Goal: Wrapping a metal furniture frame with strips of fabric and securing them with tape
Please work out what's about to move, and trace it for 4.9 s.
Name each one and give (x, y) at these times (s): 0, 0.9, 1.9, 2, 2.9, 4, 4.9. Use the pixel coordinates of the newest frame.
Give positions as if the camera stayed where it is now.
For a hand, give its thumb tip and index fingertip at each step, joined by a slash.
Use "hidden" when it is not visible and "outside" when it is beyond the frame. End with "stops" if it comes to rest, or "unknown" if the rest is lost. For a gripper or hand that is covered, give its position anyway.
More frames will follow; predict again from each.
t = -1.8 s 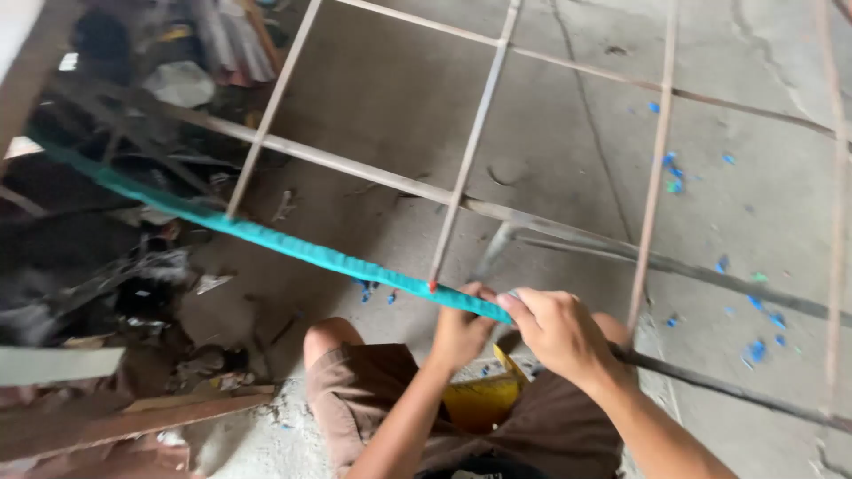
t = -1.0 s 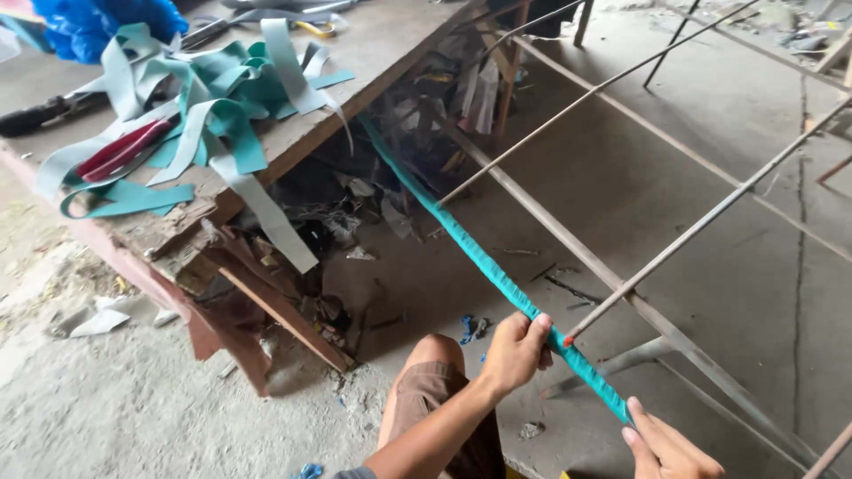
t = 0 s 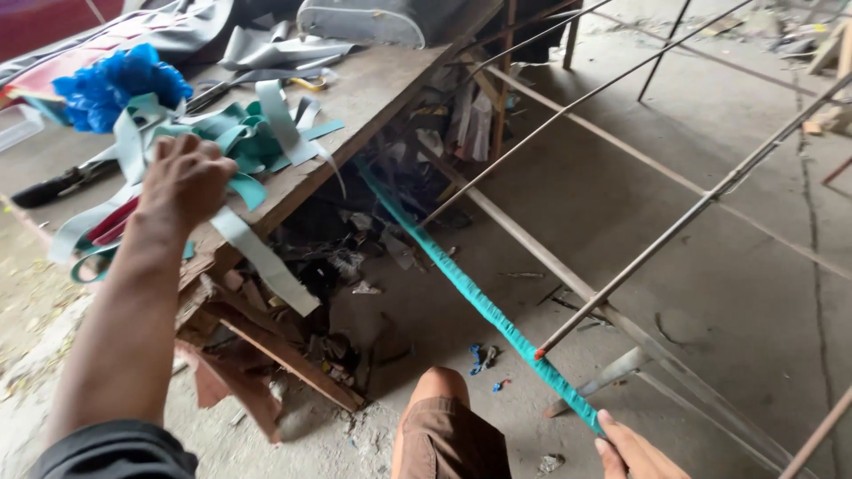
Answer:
teal fabric strip: hidden (575, 441) (596, 437) (591, 432) (622, 399) (581, 477) (686, 462)
left hand: (221, 186)/(221, 186) (564, 440)/(560, 462) (591, 429)/(595, 442) (591, 429)/(596, 443) (632, 379)/(625, 381) outside (583, 398)/(575, 435)
right hand: (608, 439)/(603, 414) (602, 452)/(593, 406) (602, 454)/(592, 417) (600, 435)/(595, 418) (602, 418)/(625, 457) (619, 451)/(598, 418) outside

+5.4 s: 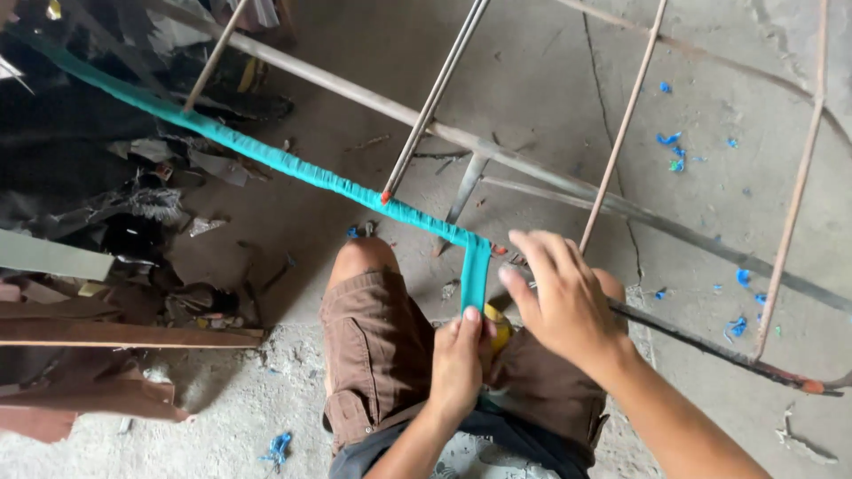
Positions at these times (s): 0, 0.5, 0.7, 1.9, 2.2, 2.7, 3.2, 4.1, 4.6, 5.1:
teal fabric strip: (474, 277) (499, 224) (515, 212) (504, 250) (526, 229) (517, 251) (507, 289) (522, 230) (512, 287) (513, 288)
left hand: (472, 307)/(491, 338) (515, 228)/(517, 235) (541, 204)/(538, 198) (507, 251)/(499, 272) (565, 224)/(546, 217) (520, 275)/(510, 240) (505, 331)/(508, 374) (502, 224)/(490, 240) (519, 275)/(519, 304) (516, 309)/(514, 333)
right hand: (507, 273)/(513, 235) (485, 235)/(505, 253) (475, 220)/(494, 261) (509, 259)/(522, 262) (507, 239)/(526, 260) (529, 270)/(526, 277) (530, 268)/(508, 243) (513, 250)/(542, 270) (538, 283)/(532, 258) (533, 273)/(531, 259)

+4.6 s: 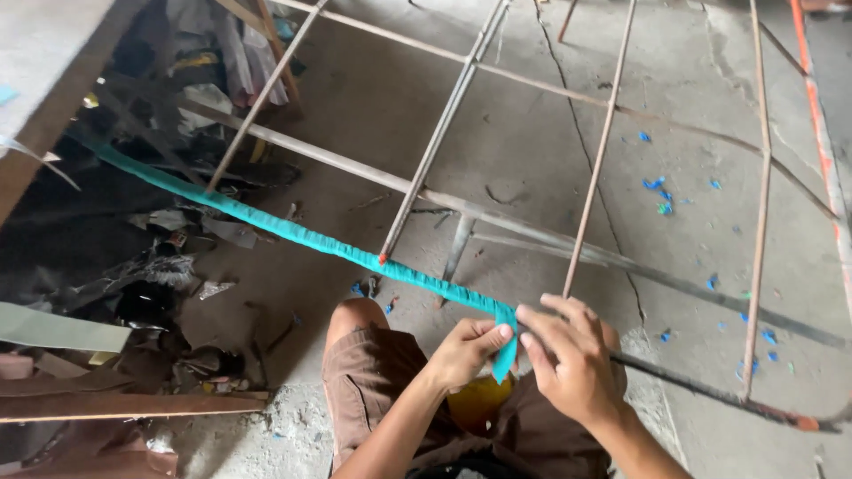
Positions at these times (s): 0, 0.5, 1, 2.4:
teal fabric strip: (506, 339) (509, 340) (517, 298) (518, 311)
left hand: (511, 327)/(515, 356) (513, 360)/(514, 385) (528, 309)/(520, 281) (529, 308)/(535, 309)
right hand: (528, 335)/(520, 312) (524, 326)/(522, 312) (518, 299)/(528, 323) (533, 304)/(533, 285)

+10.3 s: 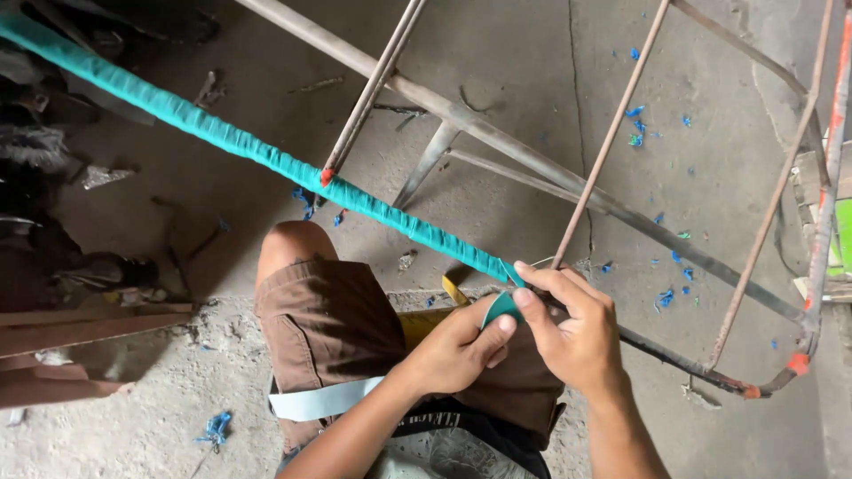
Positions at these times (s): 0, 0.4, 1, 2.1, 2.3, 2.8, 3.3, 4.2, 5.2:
teal fabric strip: (501, 311) (502, 300) (492, 248) (520, 263) (505, 278) (482, 283) (476, 299) (495, 282) (437, 370)
left hand: (514, 320)/(507, 338) (520, 314)/(504, 339) (477, 241)/(466, 255) (521, 286)/(514, 254) (496, 316)/(498, 279) (412, 305)/(420, 272) (456, 310)/(452, 335) (494, 289)/(487, 319) (489, 283)/(478, 308)
right hand: (521, 294)/(518, 269) (514, 283)/(519, 269) (518, 281)/(520, 271) (522, 280)/(519, 288) (525, 289)/(517, 294) (534, 299)/(513, 290) (531, 299)/(515, 296) (529, 295)/(507, 276) (545, 293)/(534, 260)

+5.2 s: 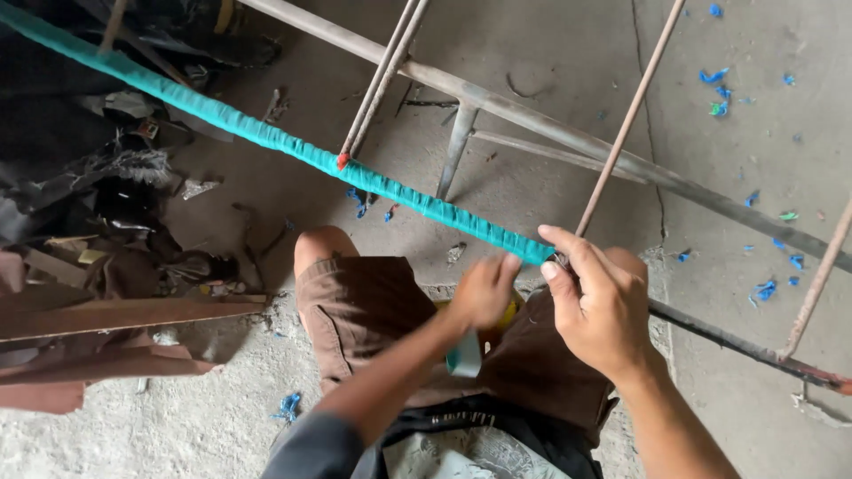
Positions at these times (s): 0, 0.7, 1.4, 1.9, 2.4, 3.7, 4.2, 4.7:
teal fabric strip: (466, 349) (563, 297) (534, 270) (558, 203) (542, 361) (655, 331) (538, 311) (621, 237)
left hand: (517, 263)/(509, 289) (501, 266)/(509, 304) (520, 280)/(518, 311) (575, 207)/(548, 176) (551, 311)/(565, 335) (515, 278)/(531, 315) (519, 334)/(525, 373) (630, 227)/(624, 225)
right hand: (555, 263)/(544, 230) (547, 409)/(576, 415) (557, 269)/(545, 211) (576, 259)/(570, 237) unknown

